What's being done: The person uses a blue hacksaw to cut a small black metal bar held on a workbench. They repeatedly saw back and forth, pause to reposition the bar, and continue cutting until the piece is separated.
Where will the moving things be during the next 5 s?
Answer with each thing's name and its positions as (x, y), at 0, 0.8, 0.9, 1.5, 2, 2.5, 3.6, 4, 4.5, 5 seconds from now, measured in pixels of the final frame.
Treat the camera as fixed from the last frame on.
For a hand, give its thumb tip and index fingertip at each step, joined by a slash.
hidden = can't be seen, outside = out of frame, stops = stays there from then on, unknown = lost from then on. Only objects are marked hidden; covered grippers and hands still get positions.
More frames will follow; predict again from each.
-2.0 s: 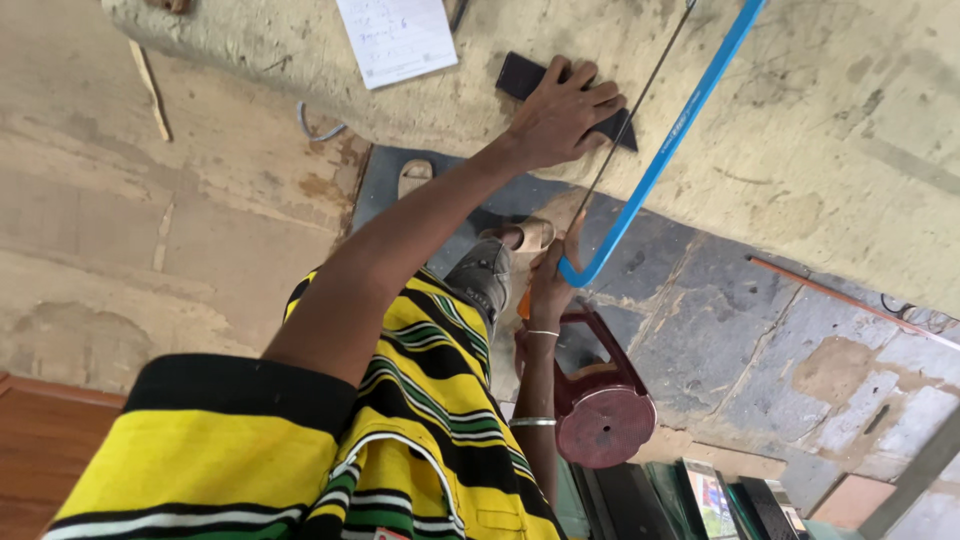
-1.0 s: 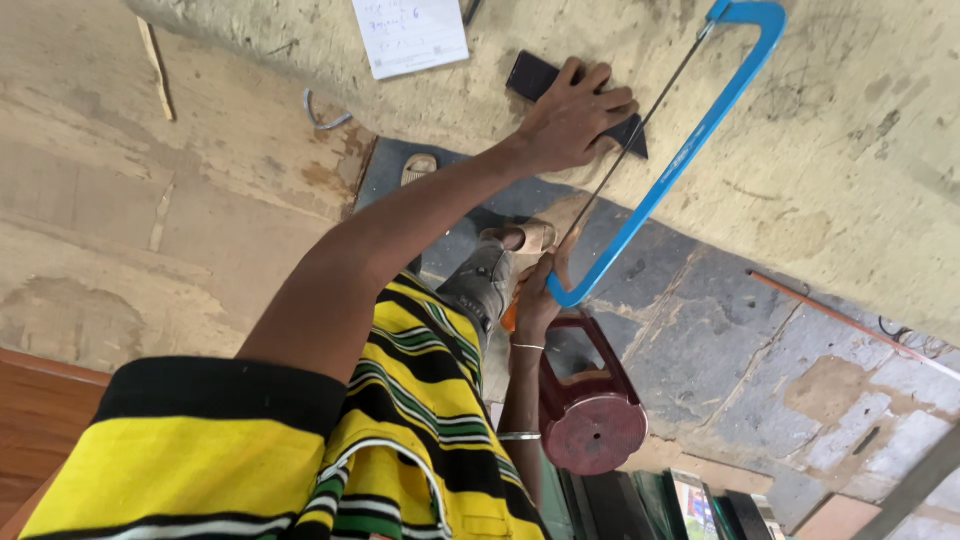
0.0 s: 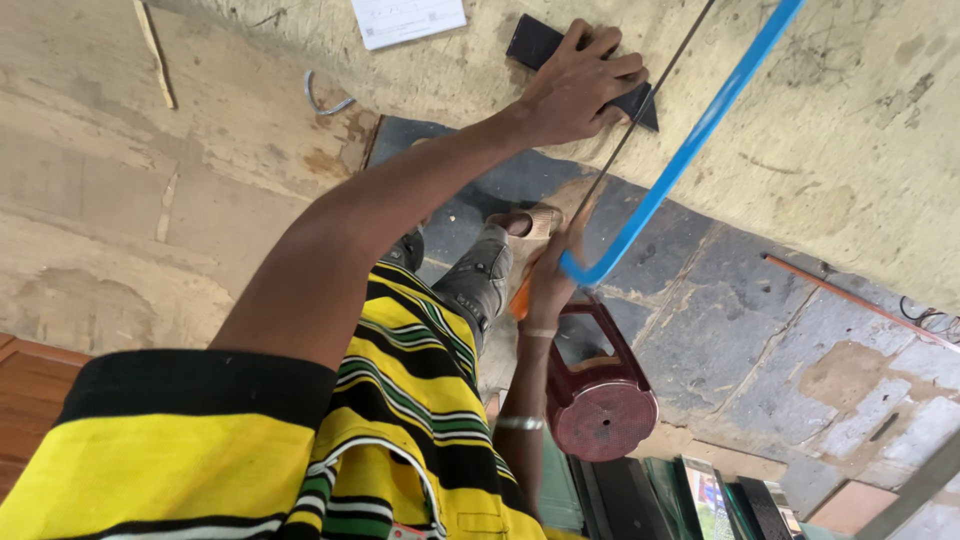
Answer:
blue hacksaw with orange handle: (682, 156) (693, 145) (707, 121) (679, 148) (656, 175) (689, 130) (667, 157) (676, 136) (648, 183) (737, 60)
right hand: (561, 230)/(554, 222) (577, 203)/(585, 188) (590, 190)/(606, 169) (558, 223)/(583, 196) (545, 250)/(566, 227) (587, 200)/(592, 183) (562, 225)/(584, 202) (571, 215)/(572, 202) (536, 261)/(560, 237) (607, 156)/(634, 123)

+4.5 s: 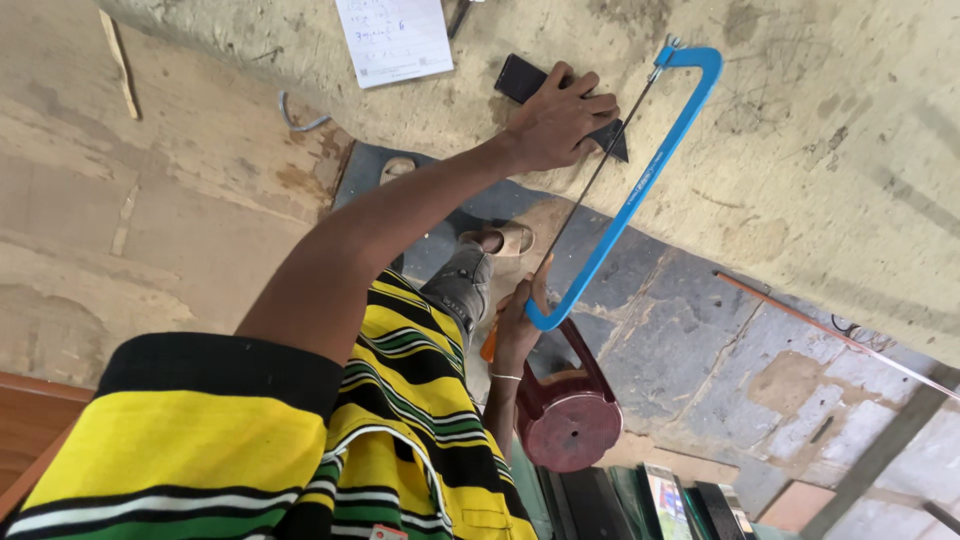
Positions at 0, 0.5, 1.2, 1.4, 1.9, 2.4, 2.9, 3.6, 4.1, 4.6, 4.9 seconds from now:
blue hacksaw with orange handle: (627, 210) (704, 105) (720, 148) (702, 147) (680, 153) (654, 188) (713, 124) (684, 156) stops
right hand: (525, 281)/(546, 259) (589, 185)/(614, 156) (593, 210)/(619, 188) (581, 217)/(605, 192) (569, 219)/(593, 193) (550, 253)/(575, 229) (590, 195)/(613, 171) (570, 225)/(593, 198) (565, 230)/(588, 206) (567, 232)/(591, 208) (566, 232)/(582, 211)

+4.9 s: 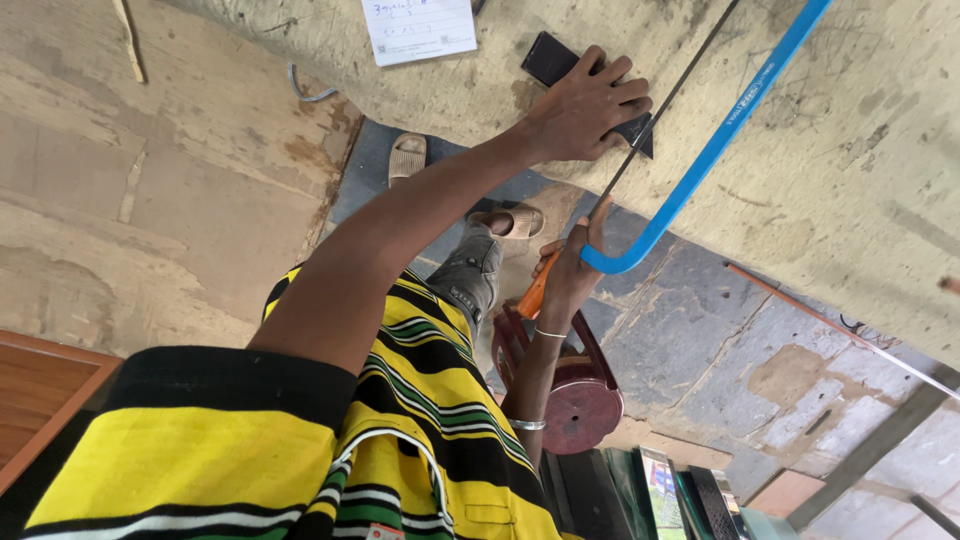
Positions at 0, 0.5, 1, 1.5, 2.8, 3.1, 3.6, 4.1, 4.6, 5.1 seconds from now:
blue hacksaw with orange handle: (715, 147) (707, 149) (710, 125) (701, 158) (681, 180) (678, 197) (665, 211) (690, 176) (703, 150) (664, 196)
right hand: (582, 222)/(600, 200) (584, 218)/(609, 193) (597, 195)/(625, 166) (572, 226)/(600, 205) (557, 253)/(579, 232) (553, 246)/(578, 225) (547, 273)/(568, 252) (571, 239)/(581, 219) (592, 216)/(615, 190) (560, 254)/(584, 231)

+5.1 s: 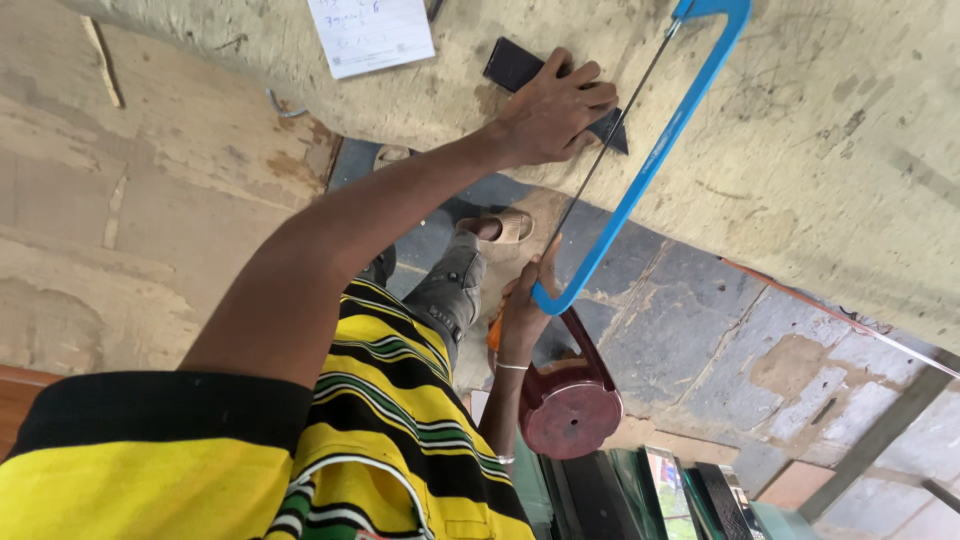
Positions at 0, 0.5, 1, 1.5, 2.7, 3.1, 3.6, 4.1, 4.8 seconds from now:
blue hacksaw with orange handle: (636, 191) (656, 161) (674, 137) (641, 179) (679, 125) (658, 157) (648, 171) (678, 125) (689, 119)
right hand: (534, 255)/(559, 230) (544, 236)/(557, 216) (563, 210)/(584, 184) (536, 245)/(560, 221) (559, 211)/(587, 177) (547, 232)/(574, 206) (537, 244)/(560, 220) (563, 201)/(587, 172) (566, 198)/(576, 173)

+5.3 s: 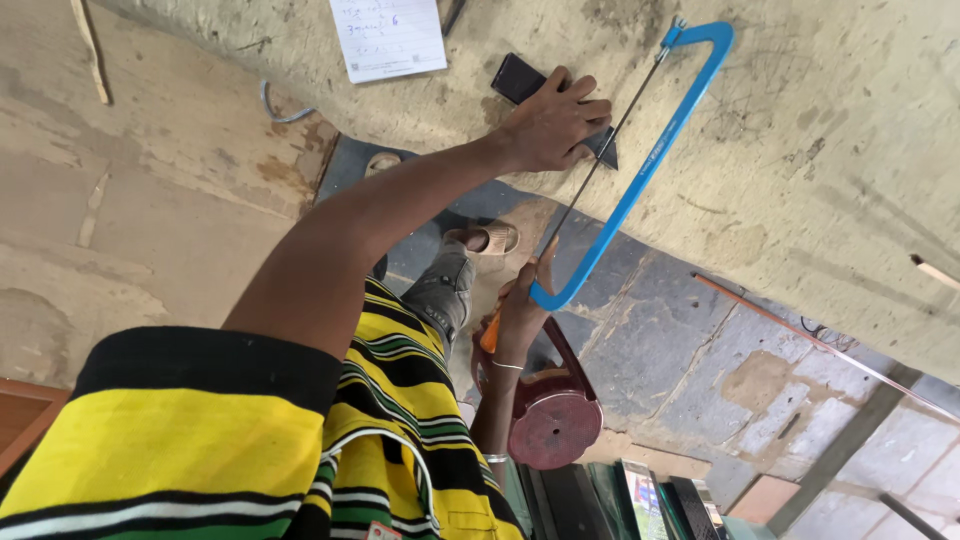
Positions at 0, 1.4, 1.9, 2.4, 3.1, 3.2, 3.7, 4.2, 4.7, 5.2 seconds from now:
blue hacksaw with orange handle: (629, 198) (642, 190) (668, 141) (634, 190) (632, 202) (634, 195) (654, 170) (664, 151) (630, 198) (667, 142)
right hand: (529, 263)/(551, 242) (534, 253)/(554, 231) (567, 207)/(587, 181) (532, 253)/(555, 226) (529, 269)/(549, 245) (535, 262)/(555, 238) (543, 240)/(559, 213) (560, 221)/(569, 196) (527, 270)/(543, 245) (567, 216)/(593, 187)

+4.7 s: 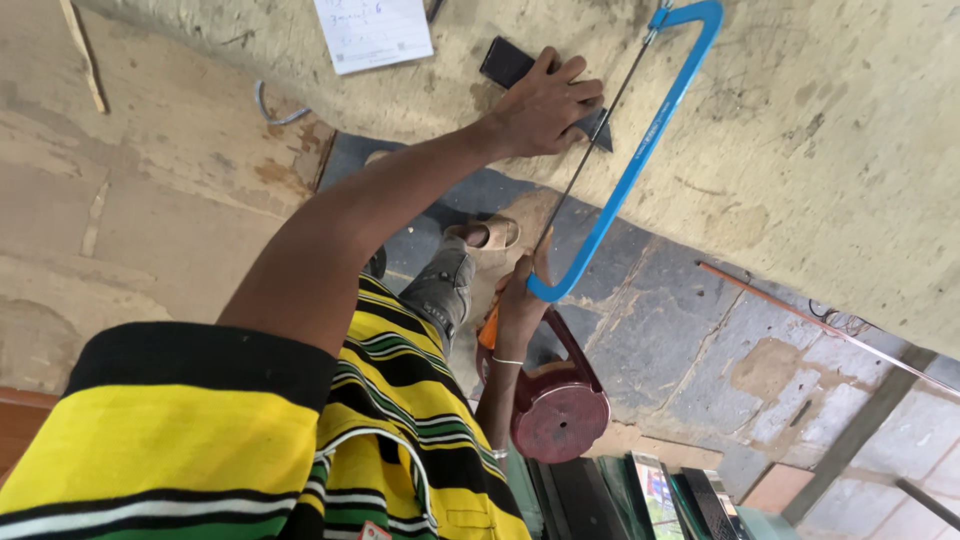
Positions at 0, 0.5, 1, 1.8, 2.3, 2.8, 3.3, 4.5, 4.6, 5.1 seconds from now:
blue hacksaw with orange handle: (626, 183) (661, 123) (620, 194) (702, 265) (652, 218) (644, 229) (646, 195) (636, 184) (634, 184) (642, 170)
right hand: (524, 260)/(541, 235) (562, 205)/(588, 174) (534, 259)/(548, 233) (575, 291)/(592, 272) (541, 267)/(556, 247) (535, 277)/(551, 253) (536, 256)/(556, 231) (533, 244)/(553, 221) (530, 243)/(552, 221) (541, 238)/(564, 212)

